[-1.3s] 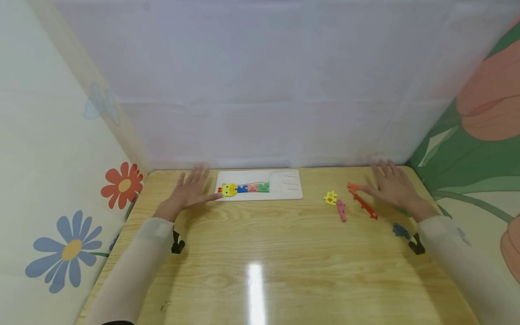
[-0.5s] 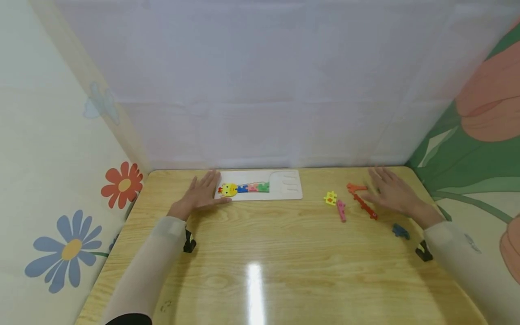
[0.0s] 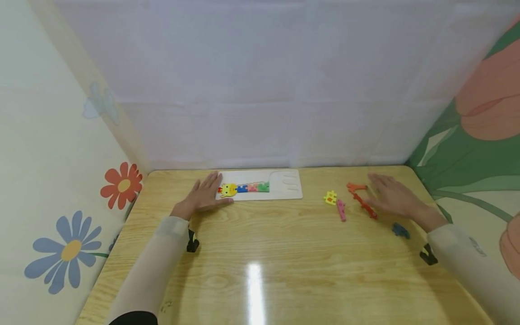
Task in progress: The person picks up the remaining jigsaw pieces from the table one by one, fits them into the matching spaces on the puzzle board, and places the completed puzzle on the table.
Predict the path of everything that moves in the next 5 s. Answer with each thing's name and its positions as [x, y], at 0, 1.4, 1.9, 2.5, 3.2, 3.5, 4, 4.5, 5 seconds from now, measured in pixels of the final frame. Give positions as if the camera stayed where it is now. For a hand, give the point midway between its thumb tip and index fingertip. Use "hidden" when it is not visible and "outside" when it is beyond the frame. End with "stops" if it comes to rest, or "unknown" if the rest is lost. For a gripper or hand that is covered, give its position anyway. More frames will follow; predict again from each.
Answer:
long red jigsaw piece: [366, 206] [365, 205] [365, 205] [363, 204] [361, 203] [361, 202] [359, 197] [356, 192] [351, 189]
right hand: [359, 188] [354, 202] [354, 204] [352, 205] [352, 205] [352, 204] [350, 199] [348, 194] [342, 191]

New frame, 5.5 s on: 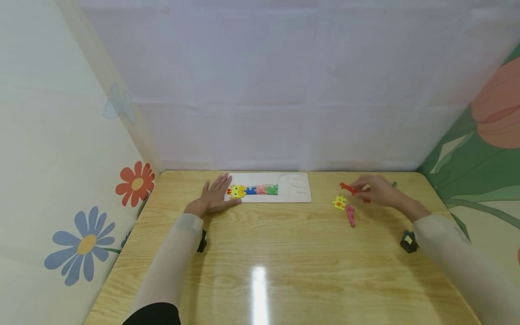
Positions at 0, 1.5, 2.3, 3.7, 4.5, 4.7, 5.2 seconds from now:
long red jigsaw piece: [355, 190] [336, 184] [325, 184] [304, 184] [295, 184] [292, 183] [286, 182]
right hand: [344, 192] [326, 186] [314, 185] [294, 186] [284, 185] [282, 185] [275, 185]

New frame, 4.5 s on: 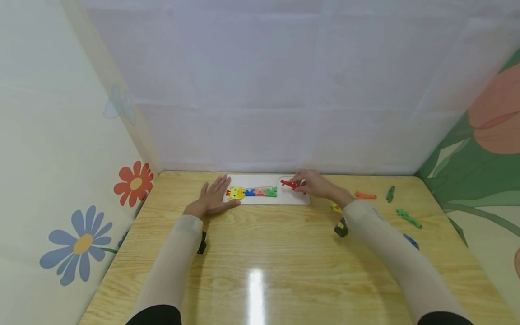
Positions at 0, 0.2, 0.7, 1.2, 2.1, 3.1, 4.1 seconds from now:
long red jigsaw piece: [294, 186] [291, 185] [285, 185] [280, 185] [271, 183] [264, 185] [259, 187]
right hand: [283, 187] [280, 187] [274, 187] [270, 187] [261, 186] [254, 187] [249, 188]

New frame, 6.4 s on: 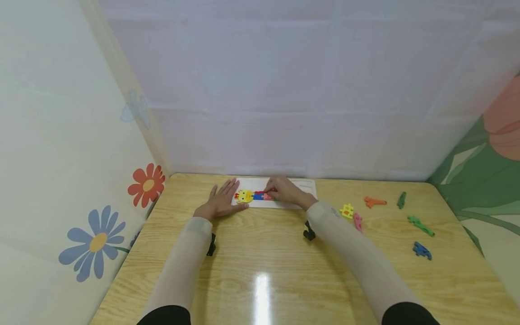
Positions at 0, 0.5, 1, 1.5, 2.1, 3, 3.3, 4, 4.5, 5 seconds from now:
right hand: [256, 193] [254, 194] [255, 194] [257, 194] [260, 195] [273, 196] [277, 197] [287, 199] [293, 200] [301, 200]

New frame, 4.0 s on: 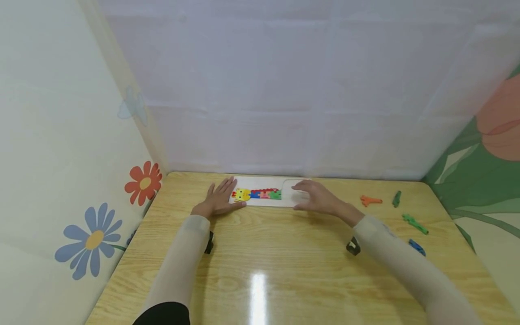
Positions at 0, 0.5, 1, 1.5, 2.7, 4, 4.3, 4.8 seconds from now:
right hand: [284, 198] [291, 198] [298, 199] [307, 200] [327, 205] [335, 209] stops

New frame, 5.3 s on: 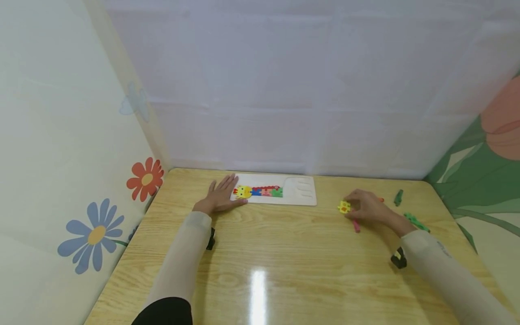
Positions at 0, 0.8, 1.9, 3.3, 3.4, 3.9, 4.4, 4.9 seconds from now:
yellow spotted jigsaw piece: [344, 208] [344, 207] [339, 202] [324, 191] [323, 190] [317, 189] [311, 189] [303, 189]
right hand: [337, 209] [336, 208] [332, 202] [316, 191] [315, 192] [309, 190] [303, 190] [296, 190]

